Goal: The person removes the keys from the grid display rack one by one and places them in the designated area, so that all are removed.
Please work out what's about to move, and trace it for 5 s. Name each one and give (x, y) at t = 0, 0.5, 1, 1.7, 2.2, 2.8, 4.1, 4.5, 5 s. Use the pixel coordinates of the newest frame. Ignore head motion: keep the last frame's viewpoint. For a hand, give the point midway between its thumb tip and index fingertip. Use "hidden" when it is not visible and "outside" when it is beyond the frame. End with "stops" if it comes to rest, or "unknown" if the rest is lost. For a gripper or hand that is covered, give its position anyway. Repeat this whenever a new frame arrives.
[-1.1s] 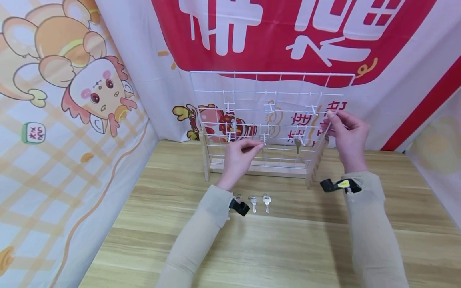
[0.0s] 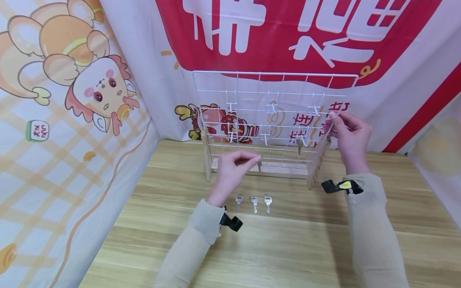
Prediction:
silver key: (259, 164) (268, 175) (275, 191) (287, 203) stops
left hand: (256, 158) (263, 170) (272, 183) (285, 193) (285, 195) (285, 196) (289, 152) (296, 142) (298, 140)

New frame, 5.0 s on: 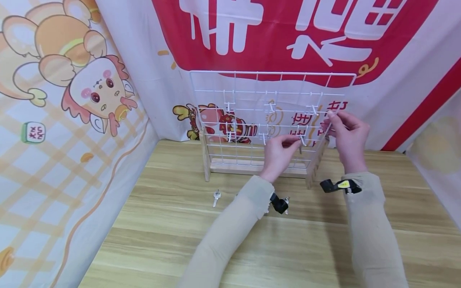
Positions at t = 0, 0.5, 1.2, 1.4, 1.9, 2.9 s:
silver key: (300, 147) (300, 151) (299, 157) (297, 166) (296, 185) (305, 204)
left hand: (296, 140) (297, 144) (298, 151) (295, 158) (293, 179) (302, 194)

